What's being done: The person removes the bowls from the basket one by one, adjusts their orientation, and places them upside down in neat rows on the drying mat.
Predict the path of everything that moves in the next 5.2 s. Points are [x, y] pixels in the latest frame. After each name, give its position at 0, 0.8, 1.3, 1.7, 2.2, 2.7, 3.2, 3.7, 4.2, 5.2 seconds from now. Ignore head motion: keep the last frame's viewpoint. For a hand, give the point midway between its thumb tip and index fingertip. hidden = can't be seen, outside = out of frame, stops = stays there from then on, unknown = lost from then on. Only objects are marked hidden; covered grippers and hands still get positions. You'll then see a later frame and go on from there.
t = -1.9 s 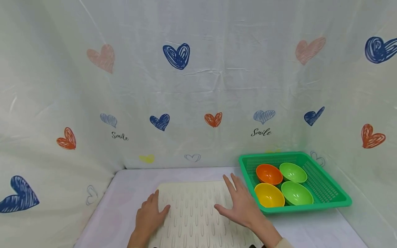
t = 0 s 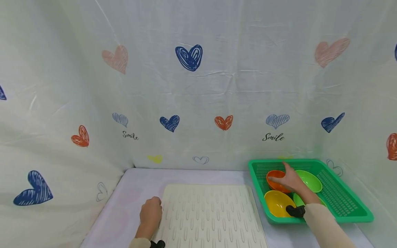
orange bowl: [278, 180] [276, 180] [275, 178] [273, 176] [263, 174] [254, 177] [243, 185] [231, 194] [221, 201] [215, 204]
left hand: [156, 209] [157, 210] [156, 209] [156, 210] [157, 209] [157, 210] [156, 209] [157, 208] [183, 193] [208, 204]
right hand: [276, 171] [276, 179] [277, 177] [275, 176] [264, 173] [253, 177] [241, 185] [228, 195] [216, 200] [210, 204]

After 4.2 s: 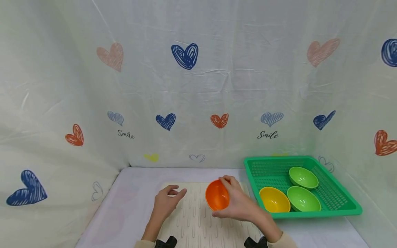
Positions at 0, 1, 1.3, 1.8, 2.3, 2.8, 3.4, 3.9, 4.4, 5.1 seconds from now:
orange bowl: [218, 196] [211, 200] [212, 199] [205, 188] [207, 194] [208, 197] [208, 196] [206, 198] [197, 205] [179, 200]
left hand: [180, 191] [204, 201] [204, 200] [199, 193] [204, 203] [207, 208] [204, 204] [198, 201] [190, 207] [172, 203]
right hand: [213, 197] [206, 201] [206, 200] [215, 186] [213, 193] [211, 196] [211, 197] [208, 199] [199, 206] [179, 201]

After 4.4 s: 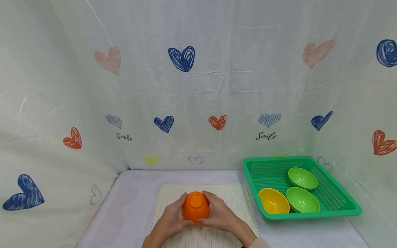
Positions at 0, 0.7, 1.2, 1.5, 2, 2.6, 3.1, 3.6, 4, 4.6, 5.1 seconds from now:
orange bowl: [196, 207] [178, 203] stops
left hand: [189, 210] [170, 206] [168, 203] [168, 203] [162, 202] [152, 213] [152, 216] stops
right hand: [198, 208] [178, 204] [176, 200] [176, 200] [176, 201] [177, 200] [188, 182] [236, 151] [274, 153] [301, 166] [303, 171]

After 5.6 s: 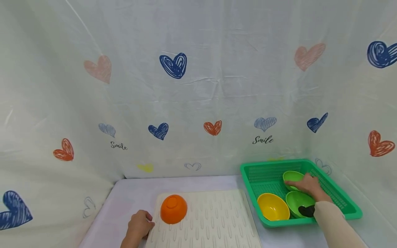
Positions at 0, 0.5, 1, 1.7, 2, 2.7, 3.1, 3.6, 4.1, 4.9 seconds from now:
light green bowl: [294, 180] [294, 178] [293, 174] [282, 173] [274, 175] [243, 183] [229, 197] [217, 216] [208, 224] [204, 231]
left hand: [149, 228] [149, 227] [149, 228] [149, 227] [148, 227] [148, 228] [148, 228] [149, 228] [149, 224] [195, 232]
right hand: [298, 180] [298, 182] [298, 174] [285, 173] [276, 175] [243, 182] [227, 196] [215, 215] [207, 222] [204, 231]

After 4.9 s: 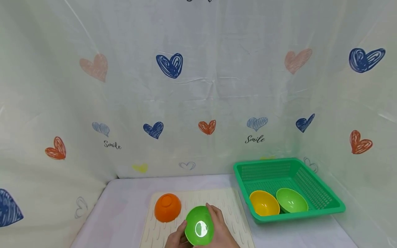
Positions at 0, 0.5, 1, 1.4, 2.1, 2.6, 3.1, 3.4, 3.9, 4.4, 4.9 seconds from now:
light green bowl: [200, 226] [200, 227] [202, 228] [199, 225] [203, 226] [204, 226] [201, 211] [200, 206] stops
left hand: [190, 228] [191, 228] [190, 233] [193, 230] [201, 238] [196, 229] [194, 214] [193, 208] [191, 207] [190, 203] [161, 194]
right hand: [199, 227] [199, 227] [198, 225] [205, 220] [206, 224] [205, 225] [202, 212] [200, 206] stops

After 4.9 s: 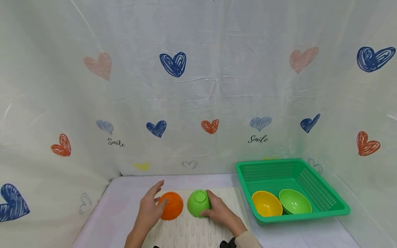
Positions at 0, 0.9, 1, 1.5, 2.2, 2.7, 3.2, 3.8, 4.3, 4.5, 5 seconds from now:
yellow bowl: [267, 204] [267, 204] [267, 204] [267, 204] [267, 204] [267, 204] [267, 204] [267, 204] [266, 204] [266, 203] [265, 195]
left hand: [163, 192] [142, 217] [143, 219] [144, 224] stops
right hand: [199, 205] [200, 204] [200, 204] [200, 203] [204, 190] [235, 165] [257, 177] [257, 188] [259, 195] [259, 194] [264, 185]

